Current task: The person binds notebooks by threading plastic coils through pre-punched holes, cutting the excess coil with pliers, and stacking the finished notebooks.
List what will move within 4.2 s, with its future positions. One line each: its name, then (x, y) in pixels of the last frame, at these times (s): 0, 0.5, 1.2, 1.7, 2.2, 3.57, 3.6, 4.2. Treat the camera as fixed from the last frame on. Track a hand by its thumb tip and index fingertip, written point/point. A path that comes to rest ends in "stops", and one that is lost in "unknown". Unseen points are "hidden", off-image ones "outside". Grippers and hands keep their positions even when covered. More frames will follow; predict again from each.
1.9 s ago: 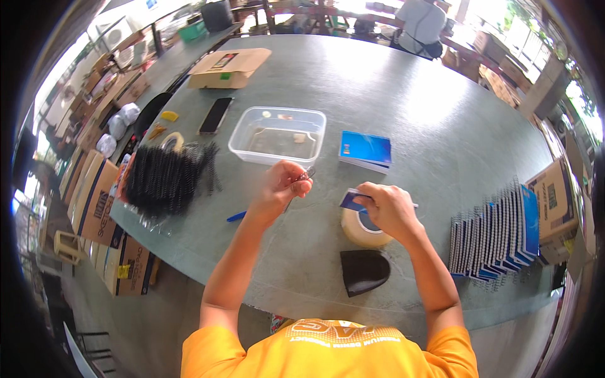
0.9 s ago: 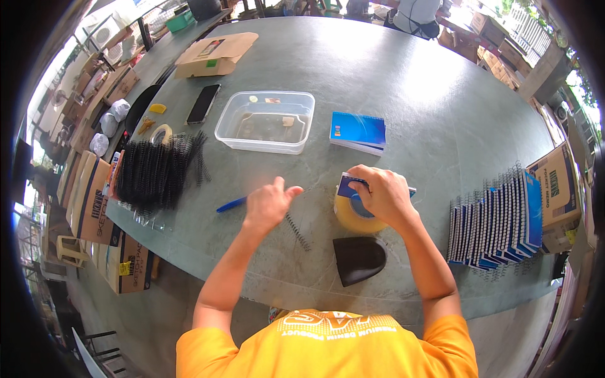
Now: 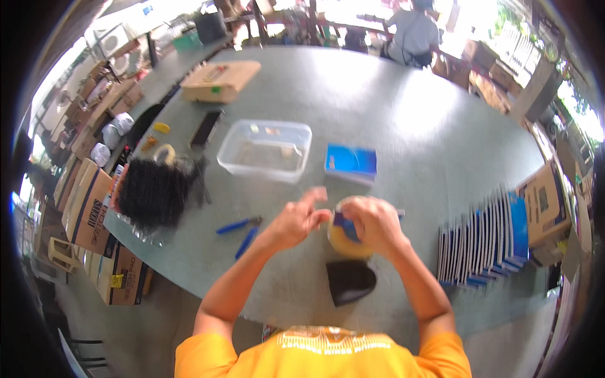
small blue notebook: (357, 221) (359, 218) (375, 216) (371, 221) (372, 220) (378, 220) (374, 221) (367, 225)
black plastic binding coil: (317, 224) (336, 208) (331, 208) (355, 213) (363, 211) (354, 209) (350, 211) (372, 215)
black curved rubber pad: (351, 282) (351, 282) (363, 288) (329, 202) (342, 206) (342, 285) stops
left hand: (323, 219)/(323, 211) (334, 210)/(330, 201) (357, 284)/(364, 262) (325, 217)/(336, 189) (334, 206)/(342, 184) (370, 224)/(370, 214) (368, 225)/(369, 215) (373, 225)/(371, 211)
right hand: (345, 216)/(344, 212) (348, 212)/(350, 204) (382, 221)/(382, 211) (379, 226)/(378, 214) (368, 229)/(367, 215) (387, 219)/(385, 211) (387, 220)/(386, 211) (378, 227)/(377, 222)

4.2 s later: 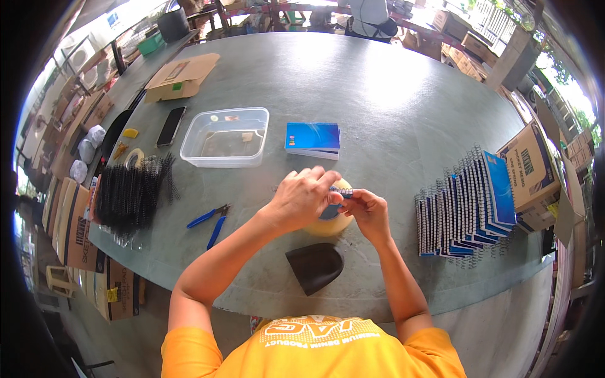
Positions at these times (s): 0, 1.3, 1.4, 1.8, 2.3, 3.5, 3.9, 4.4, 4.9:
small blue notebook: (331, 201) (354, 206) (372, 205) (503, 185) (502, 191) stops
small blue notebook: (313, 136) (313, 136) (313, 136) (313, 136) (313, 136) (357, 175) (337, 174) (318, 195) (325, 200)
black plastic binding coil: (333, 190) (357, 185) (372, 180) (484, 169) (487, 187) stops
black plastic binding coil: hidden hidden hidden hidden hidden hidden (161, 178) (177, 209) (251, 224)
left hand: (333, 199)/(329, 185) (322, 199)/(325, 180) (334, 186)/(335, 162) (385, 201)/(385, 186) (301, 154)/(304, 141) (225, 180)/(223, 183) (167, 184)/(161, 186) (152, 166)/(160, 155) (265, 193)/(272, 191)
right hand: (343, 202)/(341, 196) (381, 207)/(380, 202) (419, 208)/(419, 200) (494, 213)/(500, 201) outside/(326, 351) (338, 186)/(340, 179) (325, 191)/(328, 178) (305, 189)/(304, 185) (307, 195)/(296, 187)

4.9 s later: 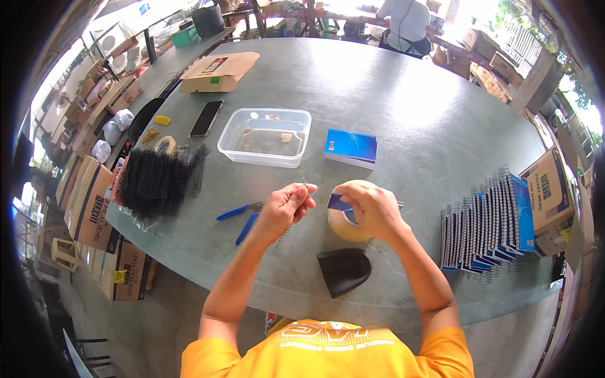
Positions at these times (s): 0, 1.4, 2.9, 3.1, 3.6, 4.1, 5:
small blue notebook: (357, 206) (337, 215) (369, 205) (360, 212) (366, 214) (375, 212) (374, 214)
black plastic binding coil: (288, 222) (310, 200) (328, 177) (336, 185) (358, 206) (374, 209) (378, 209)
black curved rubber pad: (344, 270) (344, 270) (333, 222) (336, 181) (334, 193) (351, 200) (344, 265)
left hand: (306, 193)/(312, 192) (325, 202)/(321, 189) (338, 204)/(348, 186) (341, 194)/(346, 173) (338, 200)/(346, 181) (346, 202)/(357, 185) (365, 211)/(365, 201)
right hand: (347, 199)/(337, 191) (335, 202)/(330, 194) (382, 205)/(380, 191) (375, 209)/(375, 193) (362, 224)/(356, 207) (360, 219)/(355, 204) (375, 221)/(374, 212)

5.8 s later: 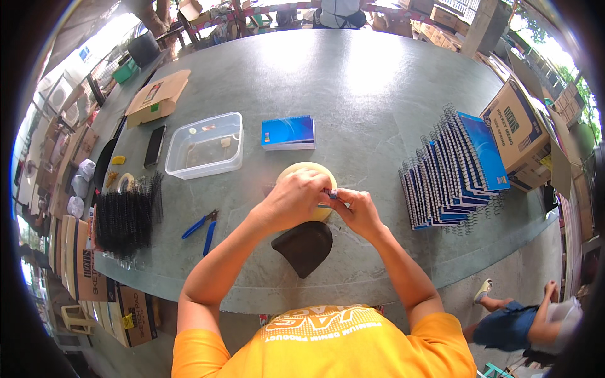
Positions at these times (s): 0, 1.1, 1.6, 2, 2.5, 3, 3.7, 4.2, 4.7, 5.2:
small blue notebook: (313, 197) (470, 144) (498, 158) (482, 150) stops
small blue notebook: (287, 130) (287, 130) (287, 130) (287, 130) (287, 130) (301, 128) (309, 168) (303, 175) (305, 181) (297, 186)
black plastic binding coil: (312, 191) (465, 114) (481, 152) (459, 145) (469, 145) stops
black plastic binding coil: hidden hidden hidden hidden hidden hidden hidden (163, 197) (169, 191) (149, 207)
left hand: (325, 201)/(328, 190) (398, 134)/(396, 102) (480, 161)/(459, 119) (447, 88)/(438, 108) (292, 139)/(287, 133) (286, 151)/(294, 141) (175, 204)/(167, 205) (159, 204)/(157, 207) (167, 204)/(168, 208) (123, 201)/(130, 194)
right hand: (329, 201)/(328, 198) (485, 167)/(486, 145) (512, 148)/(497, 132) (487, 136)/(480, 119) (544, 265)/(554, 224) (348, 148)/(344, 139) (307, 169)/(308, 161) (300, 173)/(299, 165) (302, 179)/(301, 170) (297, 183)/(297, 177)

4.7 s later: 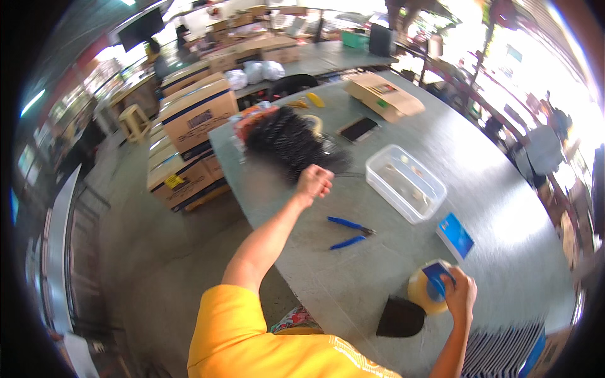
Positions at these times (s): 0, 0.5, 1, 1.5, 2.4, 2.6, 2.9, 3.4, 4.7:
small blue notebook: (440, 279) (436, 277) (436, 279) (439, 279) (448, 288) (442, 284) (436, 283) (447, 288) (443, 293)
black plastic binding coil: (343, 175) (332, 172) (402, 220) (415, 260) (417, 256) (419, 254) (418, 243) hidden (417, 244)
black curved rubber pad: (400, 318) (400, 318) (400, 318) (400, 318) (400, 318) (400, 318) (400, 325) (431, 267) (435, 296)
left hand: (331, 181)/(328, 183) (319, 143)/(327, 146) (412, 217)/(414, 206) (419, 267)/(421, 260) (417, 264)/(419, 254) (421, 259)/(422, 250) (397, 321)/(414, 306) (430, 254)/(444, 242) (434, 280)/(450, 273)
right hand: (442, 277)/(447, 271) (439, 277)/(442, 273) (436, 280)/(437, 278) (437, 276)/(436, 268) (430, 266)/(435, 266) (428, 267)/(432, 266) (441, 282)/(449, 271) (451, 292)/(458, 277) (432, 296)/(438, 281)

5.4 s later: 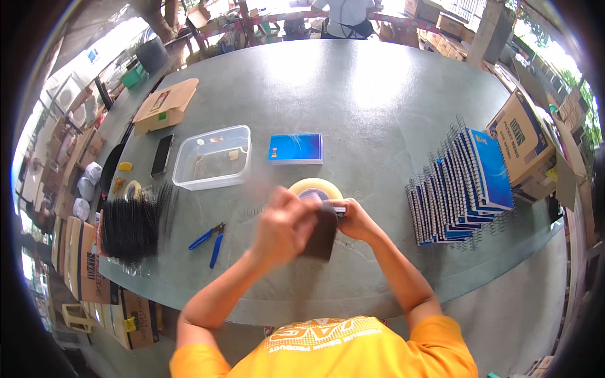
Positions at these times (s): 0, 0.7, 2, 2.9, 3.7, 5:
small blue notebook: (327, 208) (321, 211) (317, 229) (495, 165) stops
small blue notebook: (295, 147) (295, 147) (295, 147) (295, 147) (338, 172) (306, 203)
black plastic binding coil: (269, 210) (319, 203) (305, 219) (478, 159) (484, 166) (484, 166)
black curved rubber pad: (319, 233) (317, 265) stops
left hand: (308, 219)/(310, 202) (316, 212)/(314, 201) (336, 228)/(338, 222) (331, 207)/(330, 202) (300, 191)/(304, 181) (264, 210)/(263, 205)
right hand: (322, 221)/(311, 208) (334, 214)/(328, 203) (335, 229)/(331, 219) (484, 202)/(492, 185) (336, 170)/(335, 163) (293, 199)/(289, 193)

